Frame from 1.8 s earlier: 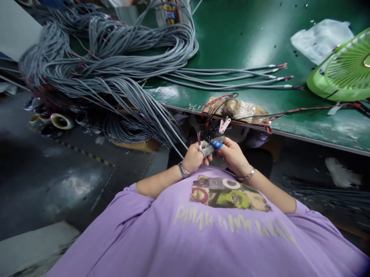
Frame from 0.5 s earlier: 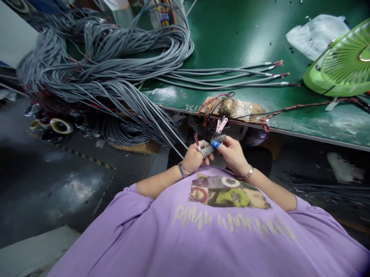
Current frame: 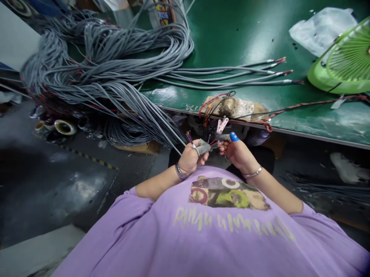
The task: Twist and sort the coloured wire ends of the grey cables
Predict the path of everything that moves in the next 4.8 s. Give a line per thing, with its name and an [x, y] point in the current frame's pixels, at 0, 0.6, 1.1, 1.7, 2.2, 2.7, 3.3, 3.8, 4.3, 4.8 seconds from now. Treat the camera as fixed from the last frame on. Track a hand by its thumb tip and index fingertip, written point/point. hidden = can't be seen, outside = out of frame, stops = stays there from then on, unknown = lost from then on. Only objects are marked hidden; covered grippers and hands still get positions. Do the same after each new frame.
left hand: [212, 146]/[206, 151] [218, 153]/[211, 157] [218, 153]/[211, 156] [216, 146]/[209, 152] [221, 138]/[212, 145] [222, 140]/[214, 146] [219, 140]/[212, 148] stops
right hand: [228, 133]/[219, 140] [222, 145]/[217, 138] [216, 148]/[216, 141] [227, 128]/[224, 135] [228, 112]/[217, 125] [228, 110]/[218, 123] [224, 117]/[218, 126] [227, 112]/[218, 123] [228, 111]/[219, 123] [231, 112]/[218, 124]

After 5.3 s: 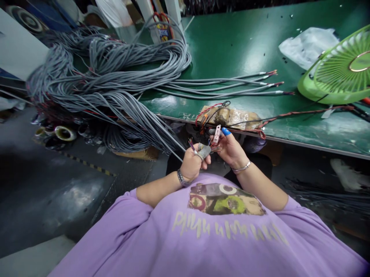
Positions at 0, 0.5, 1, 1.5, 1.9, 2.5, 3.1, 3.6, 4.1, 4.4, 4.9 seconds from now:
bunch of grey cables with coloured wire ends: [177, 144] [179, 143] [179, 144] [179, 148] [180, 151] [178, 149] [176, 145] stops
left hand: [211, 146]/[207, 154] [212, 145]/[208, 152] [212, 146]/[208, 154] [215, 157]/[208, 162] [220, 160]/[211, 165] [218, 157]/[212, 163] [209, 149]/[205, 154] [210, 153]/[206, 158] [208, 147]/[205, 153] stops
right hand: [220, 126]/[215, 133] [224, 122]/[214, 133] [227, 122]/[214, 132] [216, 151]/[215, 153] [213, 151]/[213, 154] [211, 151]/[214, 152] [211, 151]/[215, 153] [204, 148]/[207, 149] [210, 145]/[213, 147] [209, 147]/[214, 147] [211, 151]/[215, 151]

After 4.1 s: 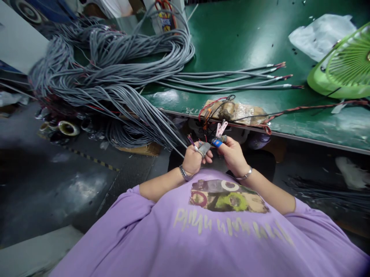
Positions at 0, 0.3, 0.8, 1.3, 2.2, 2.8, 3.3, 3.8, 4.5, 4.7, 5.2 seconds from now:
left hand: [212, 142]/[208, 148] [211, 143]/[208, 149] [211, 144]/[208, 150] [212, 145]/[208, 151] [212, 148]/[207, 152] [218, 141]/[214, 145] [220, 143]/[214, 148] [216, 144]/[212, 149] [218, 141]/[213, 147] [218, 141]/[213, 147] [217, 146]/[212, 150]
right hand: [213, 140]/[216, 143] [213, 142]/[217, 143] [214, 146]/[218, 147] [214, 144]/[219, 146] [220, 134]/[219, 138] [228, 116]/[217, 128] [231, 114]/[218, 127] [224, 122]/[217, 130] [226, 118]/[217, 127] [225, 118]/[217, 127] [232, 117]/[218, 131]

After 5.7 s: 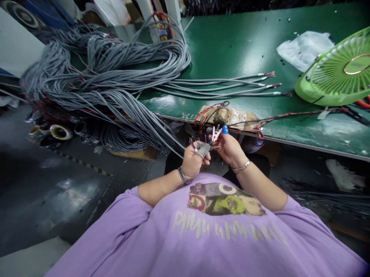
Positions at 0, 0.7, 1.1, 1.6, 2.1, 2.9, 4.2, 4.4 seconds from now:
left hand: [210, 144]/[206, 149] [212, 147]/[207, 150] [210, 148]/[206, 153] [217, 160]/[210, 162] [212, 152]/[205, 158] [208, 148]/[203, 154] [207, 149]/[203, 155] [209, 151]/[204, 157]
right hand: [221, 124]/[213, 134] [220, 121]/[214, 131] [224, 124]/[213, 136] [212, 153]/[213, 154] [215, 160]/[213, 153] [211, 149]/[211, 150] [207, 148]/[211, 150] [206, 148]/[208, 148]

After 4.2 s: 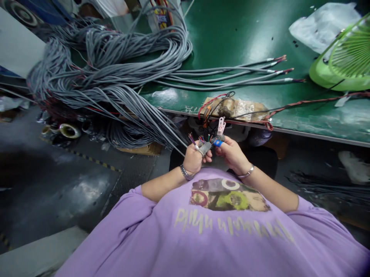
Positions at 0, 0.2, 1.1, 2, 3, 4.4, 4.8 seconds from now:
left hand: [212, 142]/[208, 149] [214, 145]/[209, 151] [213, 142]/[208, 148] [219, 141]/[212, 146] [219, 139]/[213, 147] [214, 141]/[210, 147] [215, 136]/[212, 142]
right hand: [213, 141]/[216, 144] [212, 141]/[213, 142] [230, 129]/[224, 137] [230, 112]/[218, 125] [230, 111]/[217, 126] [225, 119]/[217, 125] [226, 114]/[219, 124]

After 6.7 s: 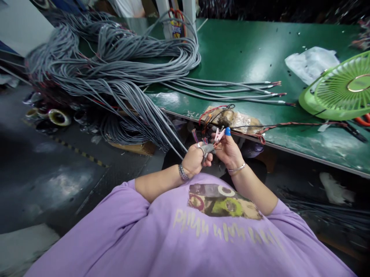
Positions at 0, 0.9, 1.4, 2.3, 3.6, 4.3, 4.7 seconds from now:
bunch of grey cables with coloured wire ends: [179, 142] [182, 149] [180, 145] [180, 145] [180, 146] [179, 144] [179, 141]
left hand: [215, 144]/[209, 149] [220, 165]/[210, 167] [215, 152]/[209, 159] [215, 155]/[211, 161] [217, 159]/[210, 164] [212, 153]/[207, 162] [214, 150]/[209, 156]
right hand: [226, 124]/[218, 134] [212, 155]/[213, 155] [216, 154]/[214, 152] [208, 151]/[211, 151] [218, 140]/[222, 145] [209, 148]/[211, 151] [227, 131]/[221, 141]

